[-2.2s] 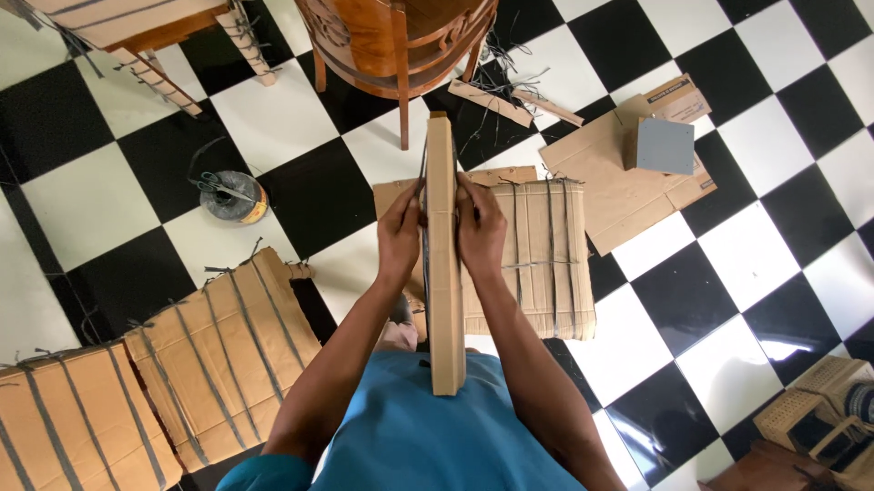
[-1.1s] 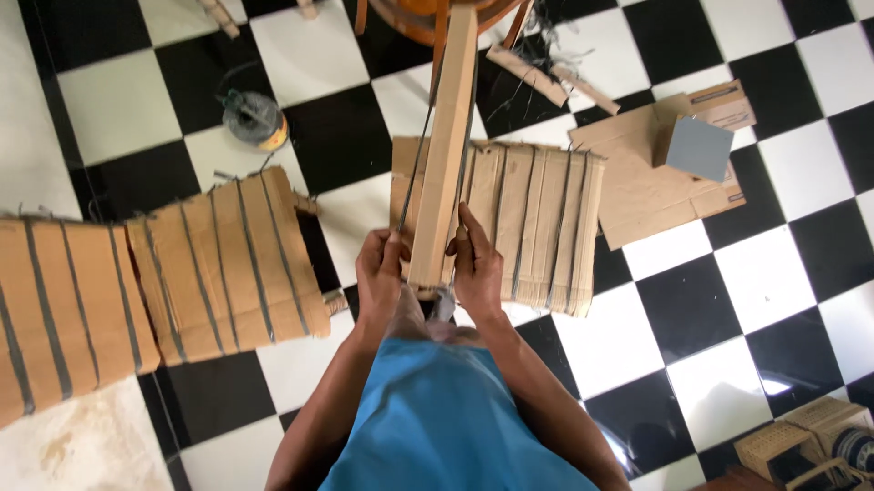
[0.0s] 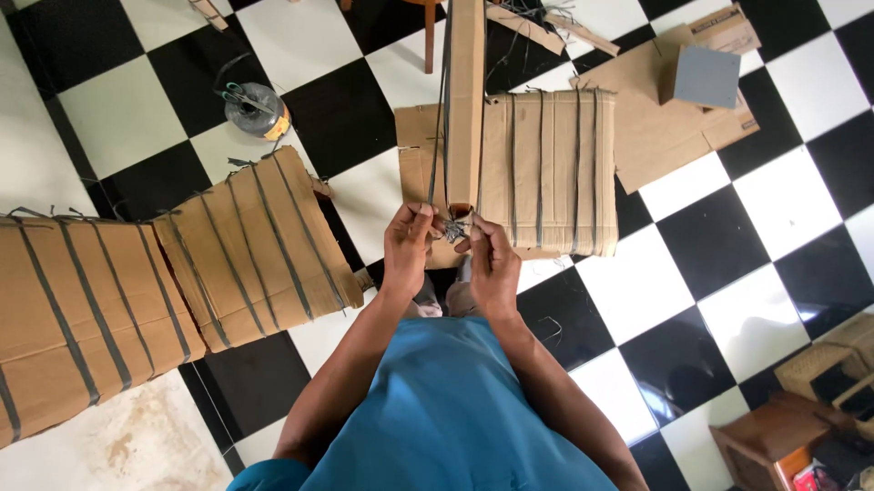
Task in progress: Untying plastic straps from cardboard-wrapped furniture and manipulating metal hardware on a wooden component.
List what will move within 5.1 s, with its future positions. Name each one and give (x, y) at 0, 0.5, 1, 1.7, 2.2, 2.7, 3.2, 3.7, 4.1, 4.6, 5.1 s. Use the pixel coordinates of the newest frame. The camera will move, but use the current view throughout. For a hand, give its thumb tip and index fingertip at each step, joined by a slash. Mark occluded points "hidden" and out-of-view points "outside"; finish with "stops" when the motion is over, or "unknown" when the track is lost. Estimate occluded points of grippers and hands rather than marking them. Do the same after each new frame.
gray plastic strap: (433, 184) (444, 202) (448, 207) (448, 213) (448, 217) (444, 220) stops
left hand: (424, 206)/(437, 212) (444, 224)/(446, 232) (462, 231)/(462, 236) (444, 240)/(451, 232) (441, 234)/(454, 237) (452, 241)/(455, 255) (451, 240)/(455, 250) (442, 242)/(451, 259) (438, 239)/(451, 255) (450, 242)/(454, 248) (440, 253)/(451, 253)
right hand: (477, 231)/(471, 214) (465, 251)/(458, 243) (460, 258)/(452, 254) (453, 269)/(454, 282) (462, 317)/(463, 328) (449, 346)/(461, 356) (453, 255)/(453, 254) (462, 265)/(455, 254) (458, 289)/(451, 284) (454, 268)/(454, 255) (457, 263)/(444, 244)

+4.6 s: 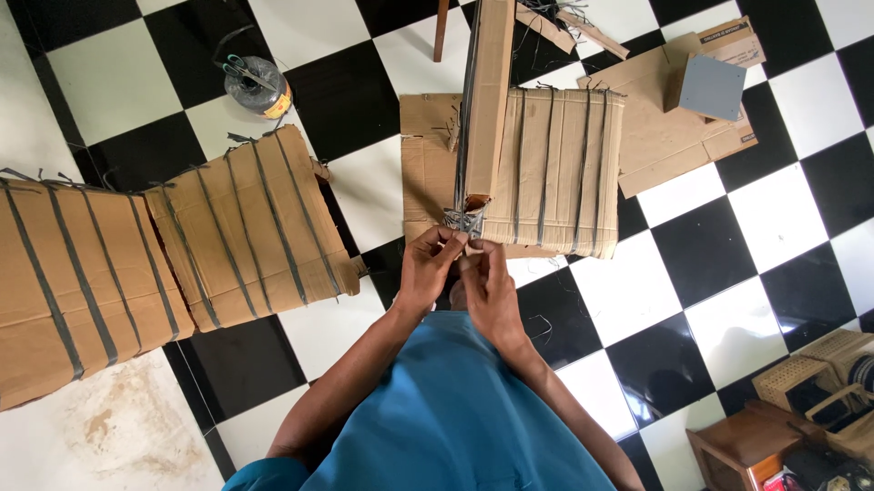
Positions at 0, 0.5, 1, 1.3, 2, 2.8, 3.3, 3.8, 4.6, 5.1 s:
left hand: (462, 234)/(466, 240) (453, 245)/(463, 245) (453, 224)/(474, 231) (466, 224)/(472, 238) (457, 233)/(467, 236) (454, 243)/(453, 244) (455, 223)/(463, 227) (431, 201)/(463, 222) (452, 237)/(446, 243) (438, 217)/(439, 226)
right hand: (467, 261)/(467, 247) (472, 256)/(460, 235) (474, 290)/(462, 278) (469, 283)/(464, 280) (476, 247)/(471, 240) (478, 248)/(459, 235) (466, 235)/(462, 244) (470, 227)/(471, 241) (463, 234)/(466, 243) (468, 232)/(463, 229)

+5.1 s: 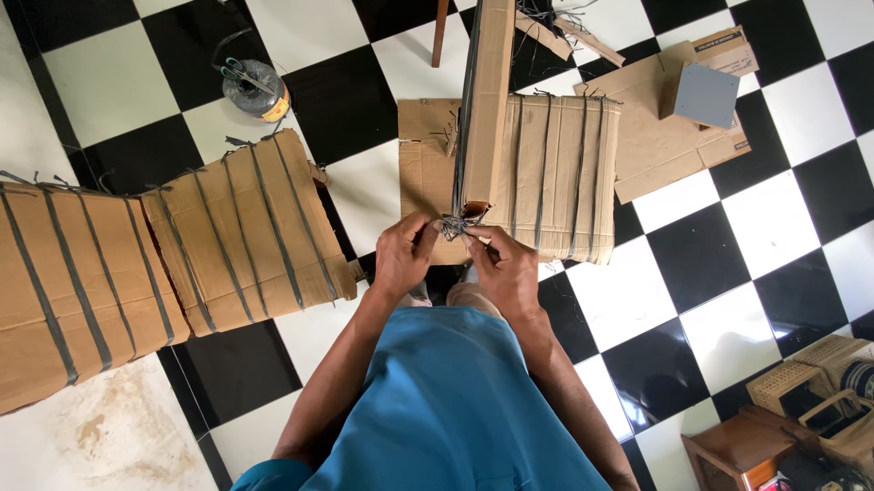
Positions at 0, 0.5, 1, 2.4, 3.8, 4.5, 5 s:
left hand: (437, 221)/(438, 230) (422, 200)/(421, 213) (419, 210)/(417, 228) (453, 203)/(455, 205) (460, 237)/(460, 224) (455, 235)/(456, 245) (462, 217)/(466, 223)
right hand: (468, 237)/(463, 234) (502, 219)/(496, 217) (501, 218)/(496, 217) (497, 217)/(490, 215) (476, 249)/(474, 227) (465, 240)/(462, 228) (468, 230)/(468, 233)

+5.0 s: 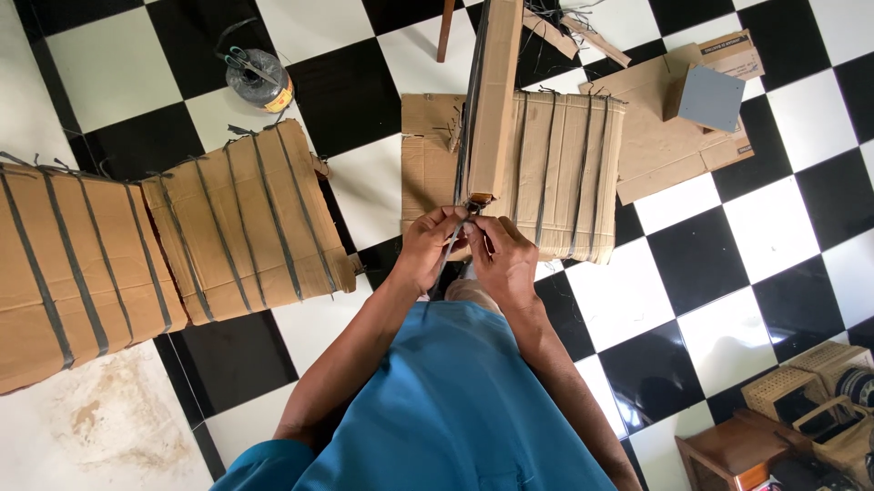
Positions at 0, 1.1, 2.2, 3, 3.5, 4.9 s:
left hand: (464, 211)/(468, 217) (459, 216)/(463, 210) (448, 210)/(450, 213) (460, 218)/(458, 216) (465, 219)/(462, 218) (466, 217)/(458, 202)
right hand: (470, 223)/(470, 226) (474, 227)/(465, 220) (514, 202)/(507, 197) (500, 208)/(495, 214) (511, 189)/(515, 184) (484, 227)/(483, 219)

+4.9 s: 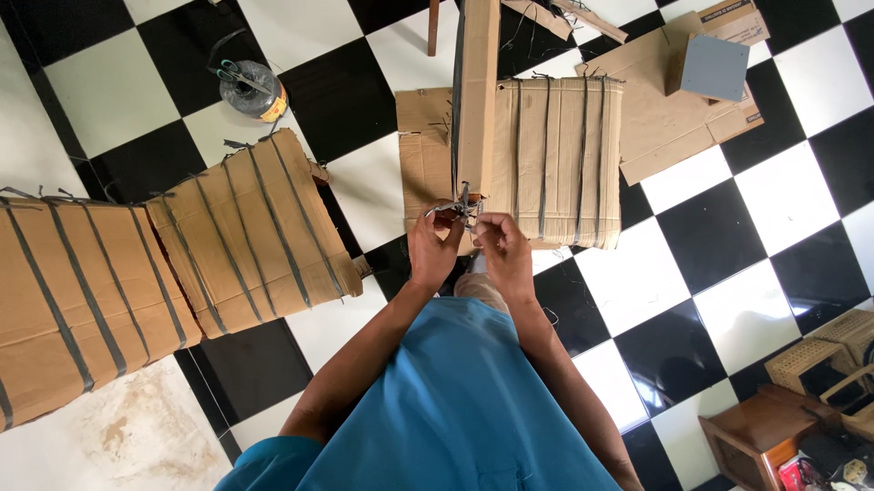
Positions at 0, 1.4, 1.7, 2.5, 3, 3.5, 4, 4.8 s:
gray plastic strap: (460, 205) (485, 93) (485, 93) (485, 93) (485, 93) (485, 93) hidden hidden
left hand: (462, 218)/(452, 204) (436, 304)/(434, 303) (505, 307)/(501, 308) (559, 276)/(551, 279) (604, 230)/(593, 232) (613, 242)/(604, 247) (664, 214)/(653, 219) (636, 105)/(633, 111)
right hand: (479, 227)/(478, 219) (566, 347)/(563, 345) (610, 370)/(606, 368) (658, 365)/(648, 365) (742, 295)/(729, 295) (796, 236)/(785, 238) (834, 170)/(817, 173) (787, 68)/(776, 78)

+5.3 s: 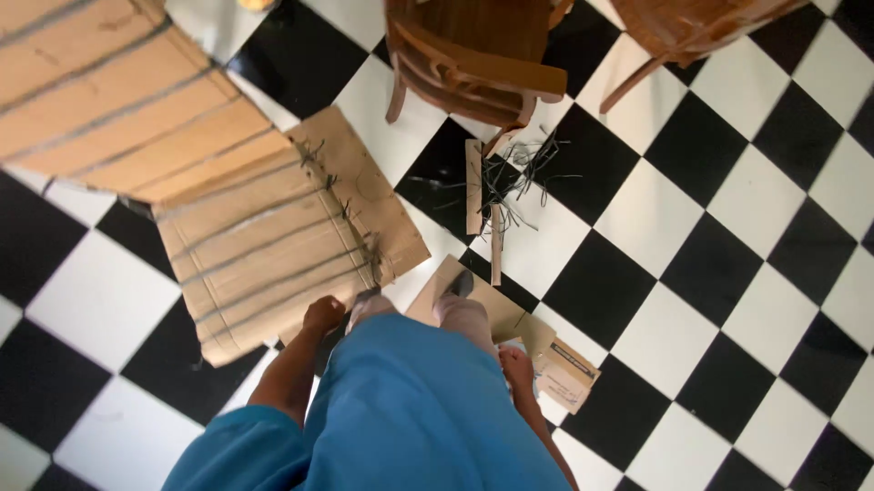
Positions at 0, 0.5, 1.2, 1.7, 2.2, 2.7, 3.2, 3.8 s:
left hand: (340, 306)/(338, 306) (383, 297)/(383, 299) (394, 252)/(394, 260) (438, 214)/(437, 214) (428, 171)/(428, 173) (432, 153)/(431, 153) (455, 152)/(453, 153) (474, 152)/(476, 136)
right hand: (499, 351)/(498, 358) (553, 275)/(550, 276) (489, 249)/(485, 253) (499, 216)/(497, 219) (461, 192)/(462, 194) (465, 167)/(464, 164) (465, 183)/(468, 187) (491, 166)/(490, 163)

